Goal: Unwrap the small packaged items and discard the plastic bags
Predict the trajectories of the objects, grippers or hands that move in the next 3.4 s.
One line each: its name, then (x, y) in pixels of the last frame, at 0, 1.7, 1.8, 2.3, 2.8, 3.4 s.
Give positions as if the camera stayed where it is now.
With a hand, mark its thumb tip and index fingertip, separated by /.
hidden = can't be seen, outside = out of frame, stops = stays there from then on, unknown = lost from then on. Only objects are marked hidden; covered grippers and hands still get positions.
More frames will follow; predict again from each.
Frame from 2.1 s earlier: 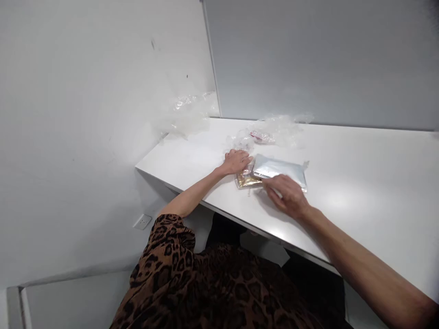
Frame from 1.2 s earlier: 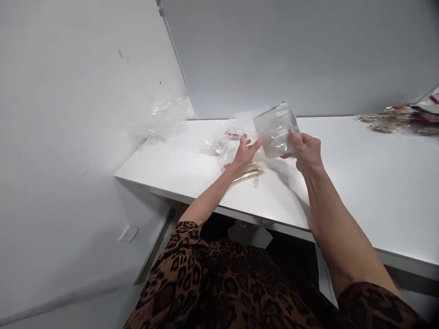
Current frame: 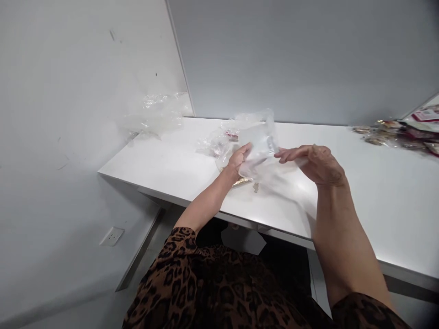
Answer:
silver foil pouches: (257, 146) (275, 168) (275, 168) (275, 168) (273, 164) (330, 173)
flat clear plastic bag: (259, 146) hidden (311, 141) (169, 151) (159, 157) (148, 163)
left hand: (252, 142)/(259, 142) (265, 140)/(270, 136) (265, 144)/(273, 140) (161, 161)/(160, 160) unknown

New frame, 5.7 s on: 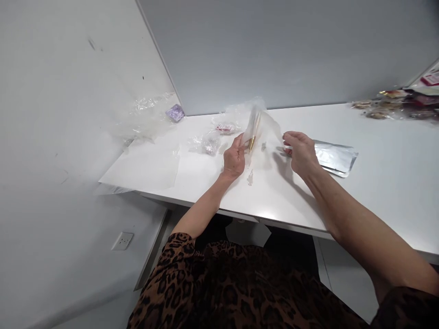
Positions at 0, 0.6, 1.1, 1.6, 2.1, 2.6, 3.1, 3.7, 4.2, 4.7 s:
silver foil pouches: (331, 157) (331, 157) (331, 157) (331, 157) (331, 157) (331, 157) (331, 157) (320, 160) (306, 170) (349, 156)
gold sachets: (254, 131) (265, 144) (269, 136) (264, 145) (258, 147) (260, 148) (264, 146) (268, 137) stops
glossy clear plastic bag: (261, 131) (249, 129) (236, 131) (247, 167) (159, 158) (148, 169) (140, 166) stops
left hand: (243, 140)/(245, 132) (224, 132)/(231, 140) (213, 138)/(220, 133) (206, 149)/(206, 140) (119, 172)/(119, 168) (110, 190)/(73, 193) (246, 145)/(242, 140) (277, 141)/(275, 138) (263, 148)/(264, 143) (259, 153)/(263, 143)
right hand: (283, 133)/(285, 136) (274, 139)/(276, 140) (271, 137)/(267, 138) (260, 164)/(257, 157) (258, 165)/(255, 160) (267, 149)/(270, 146) (315, 136)/(328, 126) (306, 151)/(325, 147) (298, 160)/(315, 157) (353, 161)/(360, 141)

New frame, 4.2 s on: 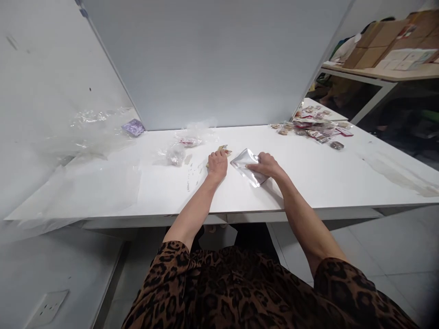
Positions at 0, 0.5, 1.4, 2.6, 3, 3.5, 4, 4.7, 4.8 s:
silver foil pouches: (250, 166) (268, 153) (303, 113) hidden hidden hidden hidden hidden hidden
gold sachets: (223, 151) (224, 150) (227, 149) (227, 149) (249, 153) (277, 167) (313, 107) hidden hidden
left hand: (222, 158)/(222, 154) (220, 162)/(222, 154) (221, 160)/(223, 151) (222, 158)/(224, 149) (245, 153)/(244, 152) (259, 161)/(257, 163) (245, 154)/(245, 160) (210, 148)/(208, 142) (193, 151)/(186, 142)
right hand: (247, 165)/(257, 162) (277, 161)/(277, 149) (311, 121)/(311, 124) (299, 111)/(305, 116) (258, 160)/(254, 158) (277, 164)/(277, 168) (306, 111)/(304, 111) (226, 163)/(227, 162) (218, 165)/(221, 163)

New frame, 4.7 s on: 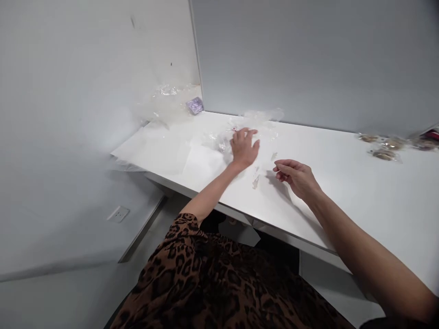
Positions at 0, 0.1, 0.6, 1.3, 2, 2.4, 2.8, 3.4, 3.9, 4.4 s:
small wrapped dark red snacks: (225, 144) (232, 147) (273, 165) (281, 165) (262, 159) (258, 157) (253, 155) (250, 169) (266, 172) (271, 175)
crumpled clear plastic bag: (221, 142) (215, 142) (273, 158) (288, 161) (287, 165) (270, 160) (264, 156) (263, 159) (275, 162) (247, 167)
left hand: (262, 142)/(262, 135) (243, 140)/(237, 129) (264, 164)/(265, 159) (275, 149)/(272, 152) (255, 139)/(257, 144) unknown
right hand: (277, 167)/(278, 165) (267, 165)/(270, 164) (281, 152)/(280, 155) (314, 140)/(310, 145) (343, 143)/(353, 140) (269, 170)/(265, 168) (273, 170)/(269, 159) (266, 178)/(260, 173) (271, 174)/(268, 170) (278, 176)/(273, 168)

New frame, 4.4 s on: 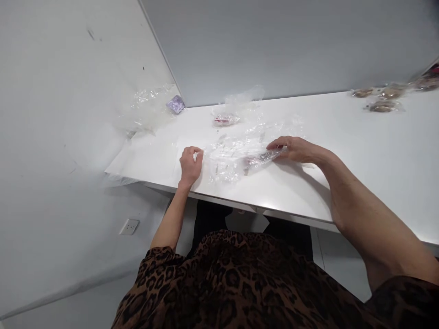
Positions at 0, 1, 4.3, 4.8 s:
small wrapped dark red snacks: (264, 158) (272, 166) hidden (344, 186)
crumpled clear plastic bag: (237, 155) (233, 156) (125, 155) (129, 158)
left hand: (201, 151)/(201, 151) (264, 175)/(266, 157) (135, 155)/(131, 153) unknown
right hand: (270, 157)/(265, 150) (268, 144)/(269, 147) unknown

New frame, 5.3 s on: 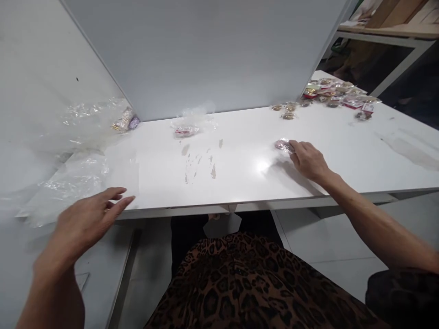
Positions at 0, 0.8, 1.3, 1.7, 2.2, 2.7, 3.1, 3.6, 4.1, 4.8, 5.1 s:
small wrapped dark red snacks: (287, 146) (314, 103) (330, 77) hidden hidden hidden hidden hidden hidden hidden hidden
red and white packets: (185, 132) (185, 132) (185, 132) (185, 132) (183, 134) (196, 152) (203, 156) (206, 161) (213, 171) (218, 164) (220, 164)
large crinkled clear plastic bag: (195, 122) (195, 122) (195, 122) (195, 122) (193, 123) (202, 135) (214, 140) (218, 136) (220, 142) (210, 140) (206, 132)
left hand: (130, 197)/(125, 194) (190, 175)/(191, 173) (195, 172)/(198, 171) (195, 172)/(199, 171) (194, 172)/(199, 172) (186, 155)/(186, 153) (202, 153)/(194, 149) (212, 164)/(206, 163) (214, 160)/(212, 159) (181, 121)/(191, 124) (176, 109)/(193, 106)

